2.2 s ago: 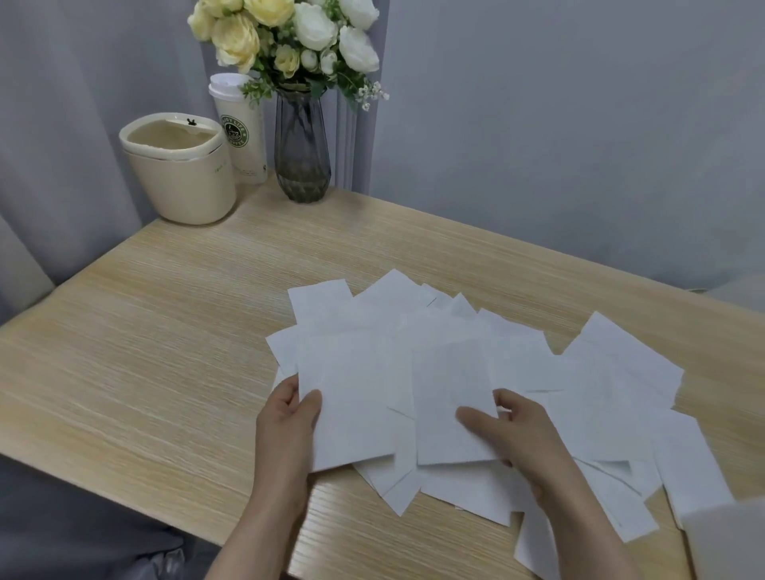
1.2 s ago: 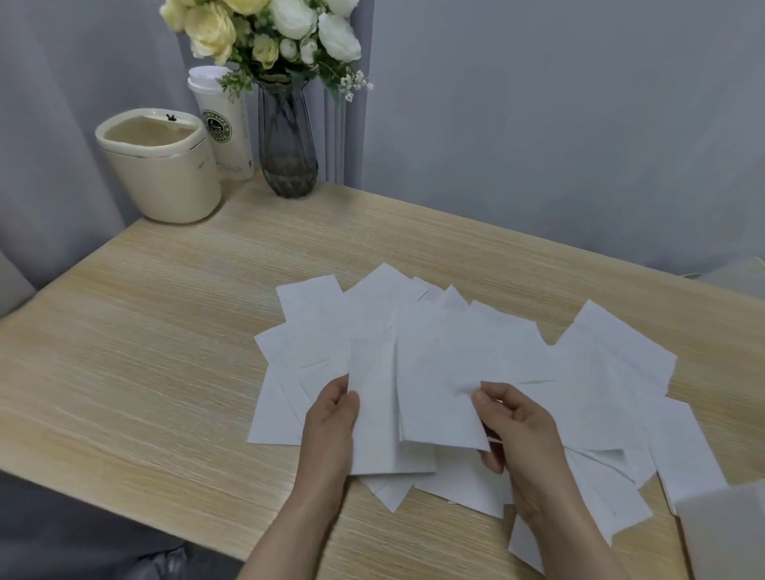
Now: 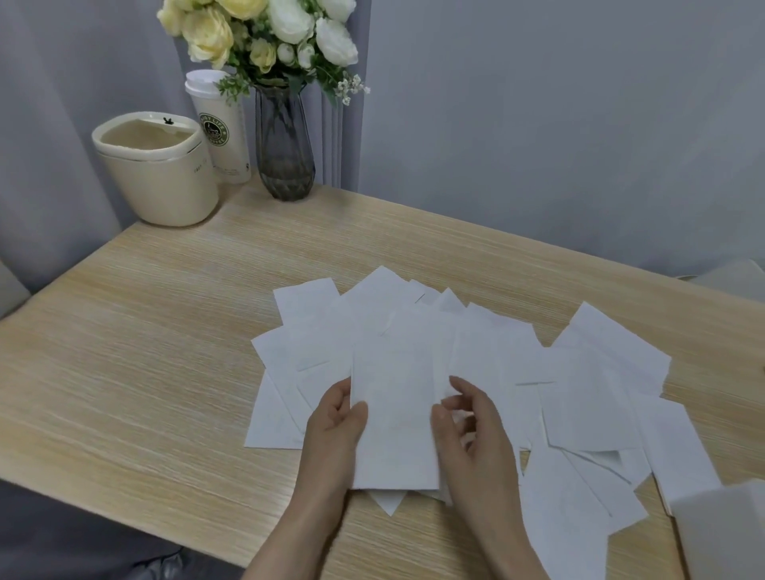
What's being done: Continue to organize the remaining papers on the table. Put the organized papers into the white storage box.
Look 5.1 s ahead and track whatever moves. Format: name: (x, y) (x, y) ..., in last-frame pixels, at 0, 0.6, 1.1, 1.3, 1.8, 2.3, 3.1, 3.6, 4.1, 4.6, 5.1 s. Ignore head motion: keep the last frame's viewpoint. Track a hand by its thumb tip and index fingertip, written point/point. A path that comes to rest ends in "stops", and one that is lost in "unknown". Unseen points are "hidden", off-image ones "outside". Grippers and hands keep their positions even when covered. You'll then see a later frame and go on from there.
stack of white papers: (396, 413) (443, 410) (469, 402) (479, 416) (545, 429) (725, 484) outside outside outside outside outside
left hand: (365, 407)/(373, 382) (425, 397)/(403, 354) (430, 385)/(394, 356) (429, 392)/(411, 357) (482, 417)/(490, 380) (633, 465)/(637, 423) outside outside outside outside outside
right hand: (434, 407)/(443, 380) (472, 415)/(512, 363) (505, 439)/(536, 381) (526, 434)/(533, 374) (601, 440)/(586, 422) (764, 510)/outside outside outside outside outside outside

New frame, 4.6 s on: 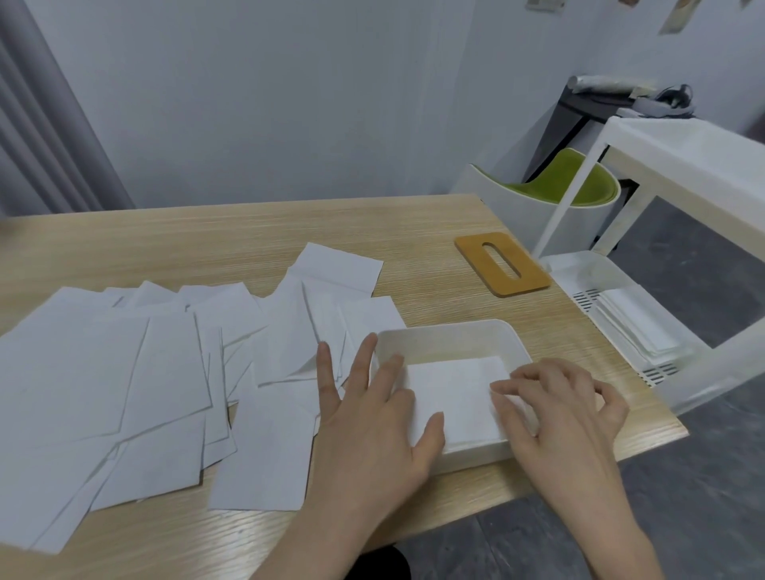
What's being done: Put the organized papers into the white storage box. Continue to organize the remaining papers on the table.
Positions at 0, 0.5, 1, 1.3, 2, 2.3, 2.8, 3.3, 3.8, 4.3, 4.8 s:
stack of white papers: (457, 402) (451, 404) (450, 402) (437, 402) stops
white paper sheets: (287, 331) (287, 331) (287, 331) (287, 331) (287, 331) (287, 331) (274, 342) (237, 364) (206, 403) (195, 405) (187, 409)
left hand: (435, 413)/(406, 432) (447, 407)/(402, 419) (434, 411)/(412, 411) (349, 389)/(355, 366) (221, 393)/(237, 362) (229, 406)/(239, 374) (237, 380)/(244, 347) (223, 374)/(214, 343) (163, 414)/(171, 373) (136, 428)/(150, 401) (142, 418)/(144, 387)
right hand: (499, 397)/(491, 398) (499, 384)/(475, 413) (472, 383)/(469, 402) (415, 375)/(416, 356) (273, 370)/(285, 329) (276, 371)/(296, 329) (264, 382)/(285, 328) (151, 482)/(187, 446) (206, 430)/(211, 399) (205, 414)/(235, 369) (221, 397)/(229, 367)

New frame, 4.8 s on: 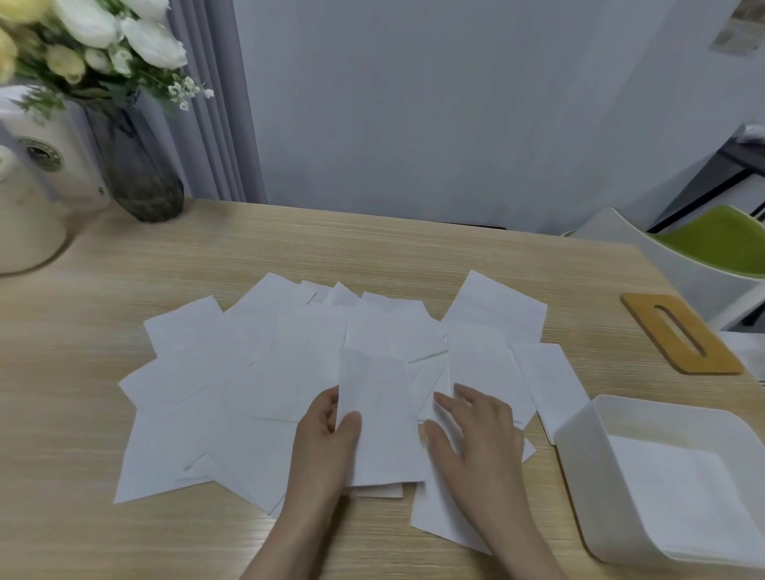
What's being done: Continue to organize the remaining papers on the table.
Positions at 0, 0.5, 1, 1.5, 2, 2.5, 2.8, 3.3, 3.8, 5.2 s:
white paper sheets: (381, 417) (377, 420) (376, 421) (371, 422) (372, 418) (364, 418) stops
white paper sheet: (488, 372) (486, 377) (461, 398) (450, 412) (448, 410) (438, 408) (456, 411) (473, 433) (473, 413) hidden
left hand: (355, 418)/(362, 390) (345, 412)/(358, 392) (345, 414)/(359, 391) (344, 415)/(354, 392) (341, 414)/(350, 389) (333, 413)/(342, 390) (334, 416)/(343, 390) (336, 415)/(343, 390) (325, 409)/(343, 390) (327, 412)/(344, 393)
right hand: (428, 419)/(429, 388) (426, 435)/(448, 386) (410, 467)/(414, 411) (468, 429)/(494, 395) (462, 427)/(481, 414) (460, 419)/(458, 402) (481, 415)/(479, 423) (487, 434)/(497, 451) (497, 425)/(495, 434) (399, 420)/(396, 420)

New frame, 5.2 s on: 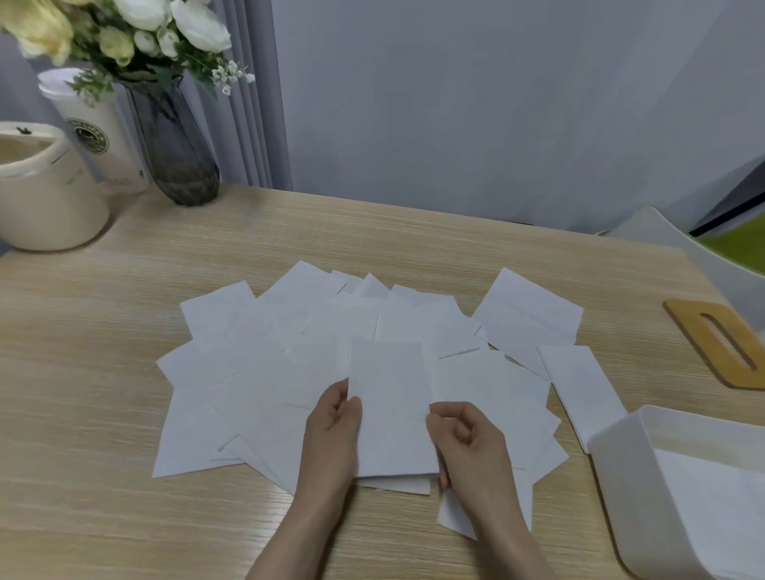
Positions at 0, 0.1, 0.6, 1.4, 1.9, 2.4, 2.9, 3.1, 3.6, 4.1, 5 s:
white paper sheets: (393, 409) (390, 409) (395, 410) (395, 411) (395, 411) (395, 411) (381, 410) (392, 410) (393, 410) (395, 410) (415, 452)
white paper sheet: (470, 390) (470, 390) (479, 408) (478, 407) (476, 407) (506, 411) (427, 402) (409, 403) (395, 404) hidden hidden
left hand: (358, 403)/(375, 386) (355, 403)/(373, 386) (363, 404)/(374, 385) (363, 404)/(375, 385) (364, 404)/(375, 386) (362, 403)/(374, 386) (355, 402)/(374, 387) (356, 403)/(374, 387) (351, 386)/(376, 381) (357, 405)/(374, 387) (386, 399)/(364, 368)
right hand: (430, 416)/(427, 416) (454, 414)/(454, 405) (493, 424)/(516, 398) (505, 425)/(514, 393) (504, 427)/(504, 410) (538, 428)/(533, 435) (462, 417)/(458, 424) (441, 416)/(434, 423) (430, 417)/(419, 424) (433, 415)/(439, 389) (452, 426)/(426, 386)

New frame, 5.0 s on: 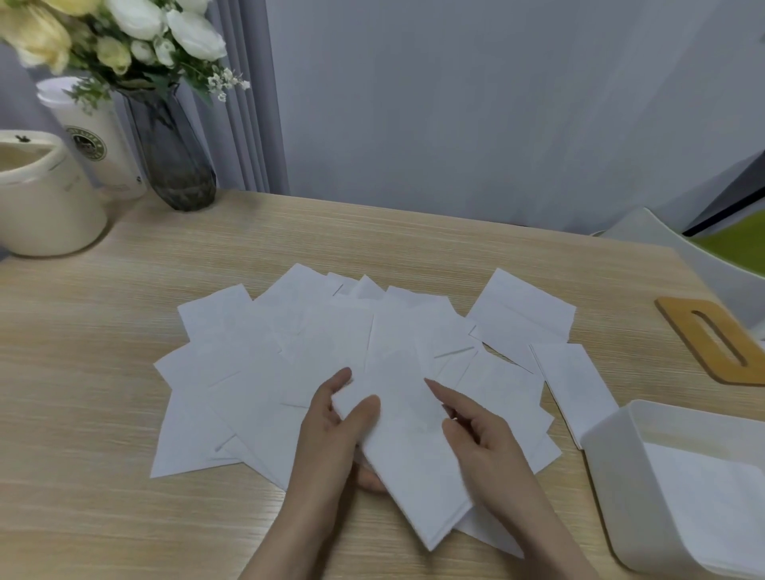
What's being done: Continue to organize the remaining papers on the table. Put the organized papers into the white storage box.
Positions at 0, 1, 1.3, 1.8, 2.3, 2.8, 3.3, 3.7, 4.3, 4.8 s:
white paper sheets: (409, 448) (414, 390) (444, 392) (583, 411) outside (743, 506) (725, 512) stops
left hand: (380, 397)/(359, 367) (361, 383)/(328, 347) (401, 394)/(385, 345) (518, 425)/(525, 379) (726, 505)/(743, 461) (714, 511)/(693, 481) (699, 494)/(664, 496) (722, 501)/(661, 496) (642, 472)/(629, 426) (502, 443)/(491, 406)
right hand: (445, 423)/(419, 384) (464, 411)/(486, 359) (488, 410)/(507, 353) (636, 432)/(643, 400) outside outside outside outside (752, 515)/(703, 530) (603, 463)/(582, 444)

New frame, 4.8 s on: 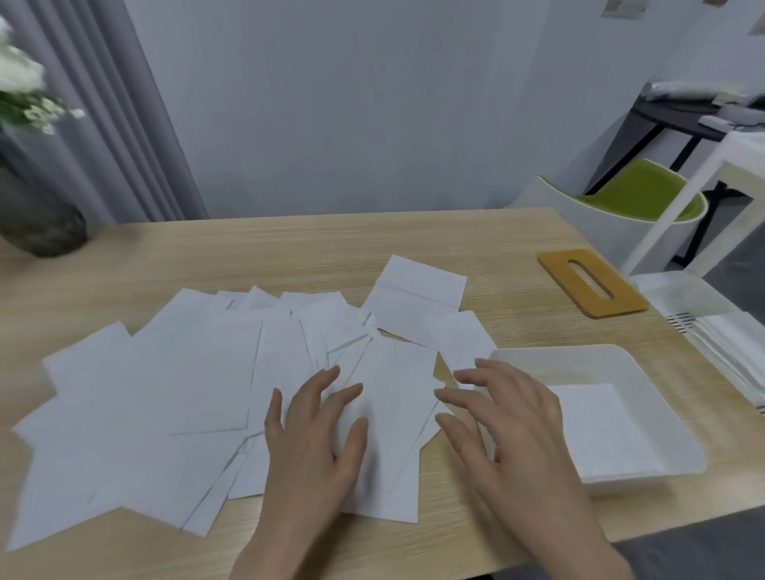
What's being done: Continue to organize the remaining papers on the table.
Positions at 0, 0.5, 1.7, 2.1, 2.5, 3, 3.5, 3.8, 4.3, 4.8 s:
white paper sheet: (392, 401) (392, 401) (387, 408) (385, 408) (402, 414) (371, 444) (334, 440) (265, 434) (128, 443) (107, 453)
left hand: (362, 419)/(366, 386) (370, 446)/(362, 398) (362, 442)/(357, 409) (360, 438)/(358, 409) (337, 404)/(335, 370) (341, 428)/(347, 402) (317, 422)/(320, 403) (238, 425)/(239, 402) (101, 437)/(100, 411) (81, 450)/(81, 423)
right hand: (445, 413)/(437, 401) (386, 422)/(415, 363) (400, 410)/(464, 363) (387, 413)/(389, 380) (411, 406)/(403, 386) (365, 429)/(363, 410) (349, 441)/(353, 410) (312, 428)/(314, 400) (243, 384)/(259, 354) (227, 381)/(244, 356)

